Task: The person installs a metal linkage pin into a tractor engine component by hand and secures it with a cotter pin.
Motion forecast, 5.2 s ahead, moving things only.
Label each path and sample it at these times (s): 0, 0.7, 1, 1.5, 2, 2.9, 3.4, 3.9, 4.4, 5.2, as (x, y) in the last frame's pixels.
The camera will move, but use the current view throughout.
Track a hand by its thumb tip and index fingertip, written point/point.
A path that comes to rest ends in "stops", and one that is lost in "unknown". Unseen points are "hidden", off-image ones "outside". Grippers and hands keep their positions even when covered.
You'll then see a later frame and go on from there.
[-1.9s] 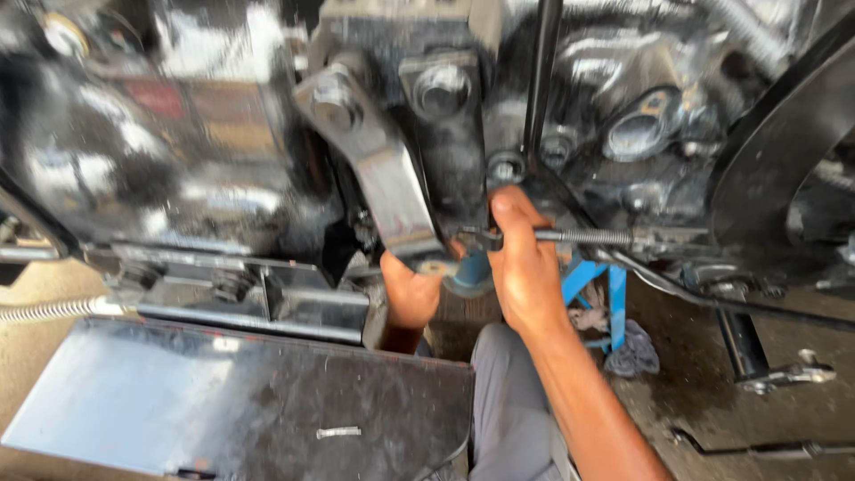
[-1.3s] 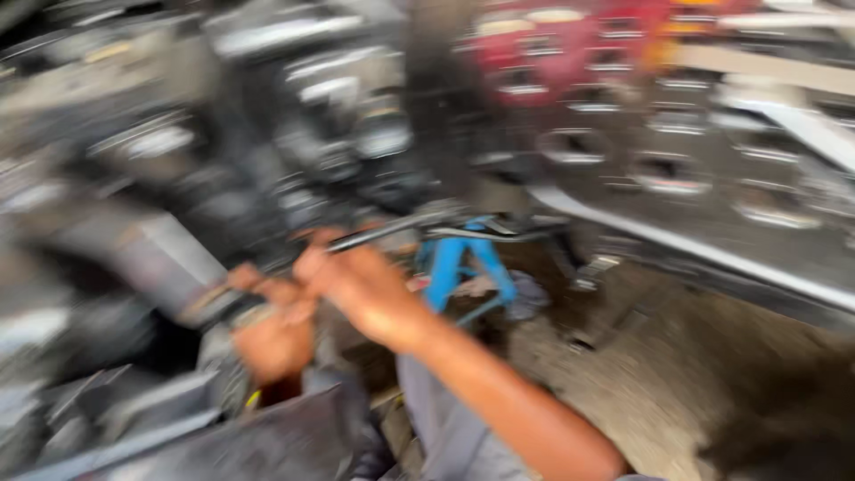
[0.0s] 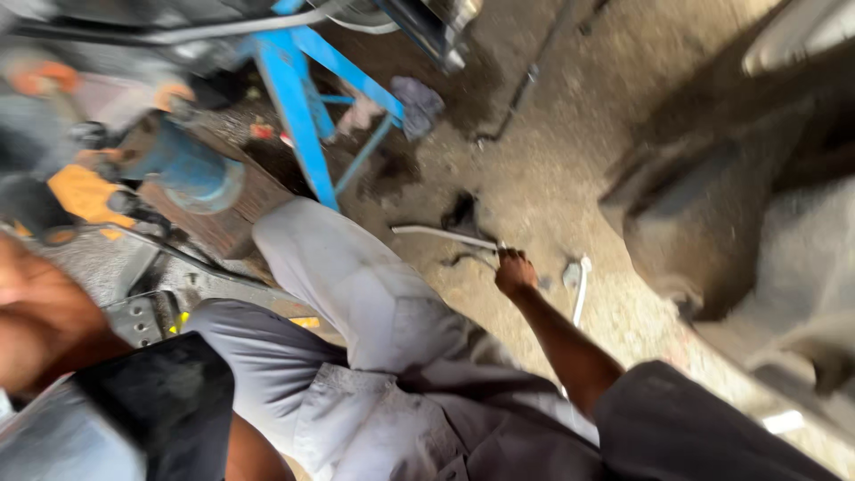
bent silver wrench: (457, 237) (401, 224) (369, 217) (293, 200) (215, 193) (203, 203) (294, 206) hidden hidden hidden
small metal washer: hidden hidden hidden hidden hidden hidden hidden hidden (101, 256) (39, 225)
metal linkage pin: hidden (35, 191) (43, 191) (94, 187) (104, 192) (100, 185) (121, 186) (92, 177) (88, 177) (75, 192)
left hand: (7, 227)/(22, 237) (14, 234)/outside (40, 235)/(14, 206) (85, 221)/(20, 197) (97, 214)/(33, 193) (98, 225)/(78, 214) (130, 220)/(108, 212) (121, 224)/(62, 208) (95, 209)/(101, 221) (70, 226)/(93, 230)

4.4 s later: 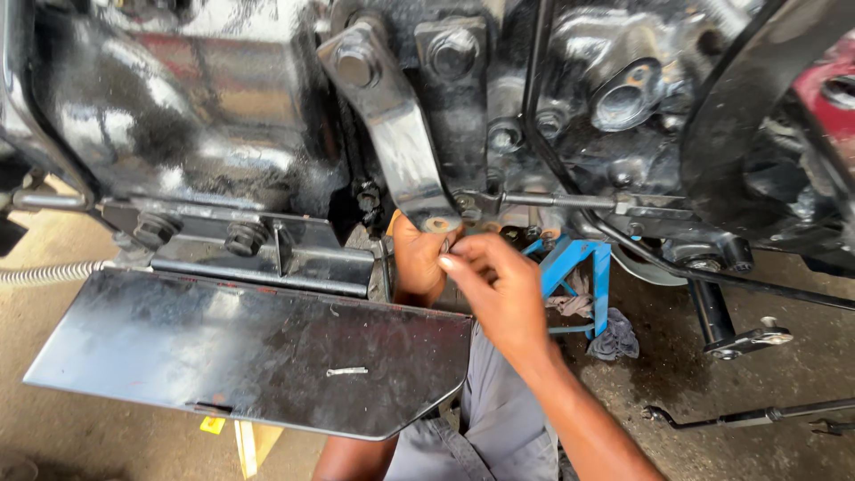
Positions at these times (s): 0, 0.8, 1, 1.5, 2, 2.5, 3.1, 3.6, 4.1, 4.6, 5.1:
cotter pin: (346, 371) (346, 371) (346, 371) (346, 371) (346, 371) (346, 371) (425, 304) (463, 198) (464, 201) (464, 203) hidden
small metal washer: (448, 244) (470, 219) (467, 209) (461, 210) (456, 217) hidden hidden hidden hidden hidden hidden
metal linkage pin: (468, 204) (465, 209) (464, 207) (458, 210) (449, 220) hidden hidden hidden hidden hidden hidden
right hand: (453, 263)/(461, 253) (483, 228)/(493, 223) (471, 226)/(476, 223) (468, 233)/(471, 224) (471, 231)/(472, 210) (403, 337)/(400, 315) (434, 332)/(436, 309) (484, 199)/(483, 191) (478, 200)/(487, 200) (481, 203)/(484, 199) (493, 227)/(481, 215)

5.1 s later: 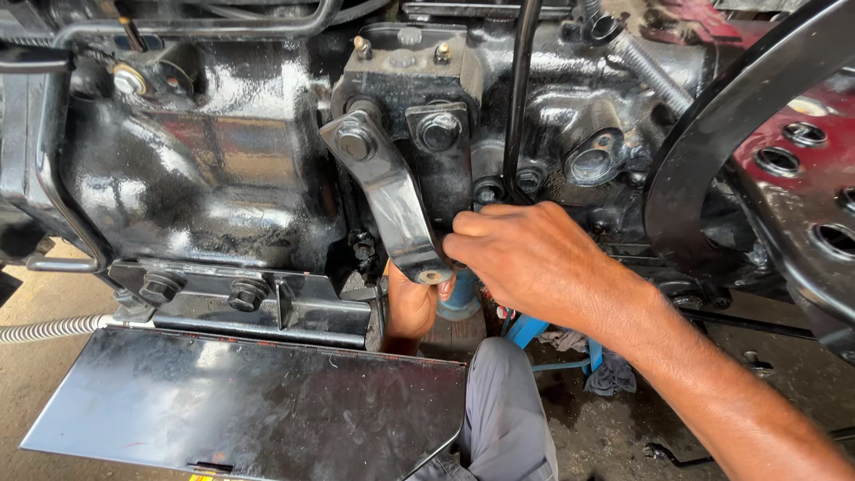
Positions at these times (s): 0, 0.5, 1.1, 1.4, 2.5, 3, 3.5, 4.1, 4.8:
left hand: (441, 263)/(442, 267) (431, 266)/(442, 255) (438, 265)/(444, 259) (439, 258)/(441, 253) (432, 264)/(438, 259) (430, 278)/(431, 257) (425, 275)/(437, 266) (428, 276)/(433, 261) (422, 278)/(424, 262)
right hand: (482, 267)/(470, 256) (480, 249)/(469, 247) (461, 243)/(456, 246) (459, 248)/(453, 246) (466, 257)/(462, 240) (462, 255)/(460, 241) (463, 255)/(462, 249) (467, 251)/(463, 241) (470, 249)/(459, 249)

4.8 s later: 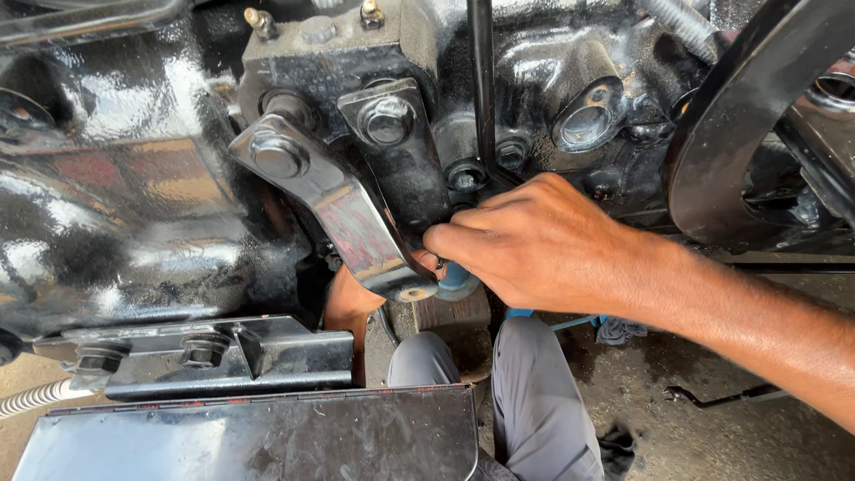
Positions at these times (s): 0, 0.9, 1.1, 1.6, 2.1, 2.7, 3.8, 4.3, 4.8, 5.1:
hacksaw blade: hidden hidden hidden hidden hidden outside hidden hidden hidden (568, 356)
left hand: (409, 269)/(407, 252) (410, 264)/(416, 259) (403, 273)/(416, 268) (407, 268)/(415, 255) (423, 288)/(411, 264) (535, 407)/(533, 380) unknown
right hand: (453, 251)/(441, 252) (457, 263)/(456, 255) (448, 273)/(447, 267) (443, 279)/(456, 262) (461, 256)/(452, 244) (491, 274)/(486, 262) outside outside outside (582, 403)/(585, 366)

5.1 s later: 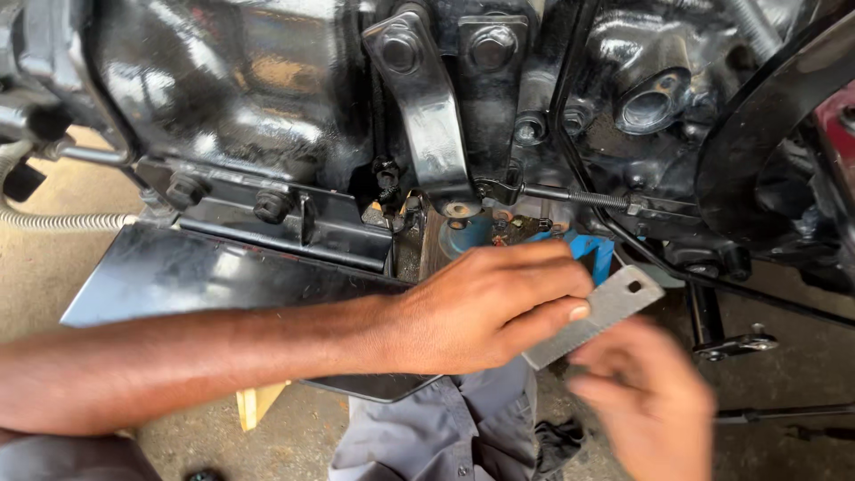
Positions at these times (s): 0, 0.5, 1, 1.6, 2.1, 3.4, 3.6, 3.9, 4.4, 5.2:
cotter pin: hidden (568, 275) (571, 274) (555, 258) (552, 254) (553, 256) (547, 247) (553, 260) stops
hacksaw blade: (592, 317) (655, 408) (635, 396) (605, 391) (600, 374) (649, 360) (680, 351) (638, 366) (607, 343) (585, 331)
left hand: (585, 319)/(587, 304) (556, 283)/(572, 269) (552, 276)/(566, 279) (542, 265)/(565, 260) (540, 262)/(568, 253) (531, 281)/(564, 252) (537, 261)/(557, 244) (538, 264)/(561, 261) (536, 265)/(559, 268) (535, 264)/(555, 260)
right hand: (587, 371)/(599, 339) (612, 338)/(634, 335) (609, 335)/(636, 338) (565, 308)/(575, 298) (567, 296)/(578, 284) (590, 278)/(599, 266) (602, 288)/(613, 273) (579, 297)/(591, 284) (585, 301)/(598, 288) (579, 291)/(591, 282)

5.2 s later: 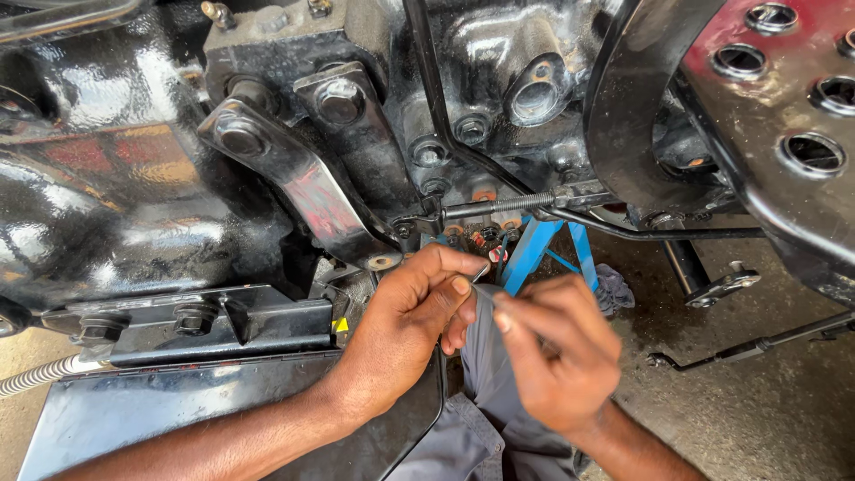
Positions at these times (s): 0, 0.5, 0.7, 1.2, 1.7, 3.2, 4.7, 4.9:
cotter pin: (481, 273) (484, 280) (489, 285) (494, 283) (491, 285) (478, 277) (478, 296) (478, 294)
hacksaw blade: (541, 327) (646, 299) (649, 332) (649, 337) (630, 362) (621, 361) (594, 372) (602, 358)
left hand: (463, 283)/(484, 271) (468, 292)/(490, 286) (471, 287)/(488, 286) (483, 291)/(496, 298) (481, 303)/(489, 312) (467, 284)/(477, 296) (472, 310)/(456, 309) (472, 309)/(457, 309)
right hand: (510, 299)/(516, 288) (555, 275)/(559, 264) (555, 297)/(558, 287) (549, 294)/(550, 280) (531, 291)/(537, 279) (530, 307)/(539, 301) (508, 308)/(516, 298) (505, 309)/(513, 302)

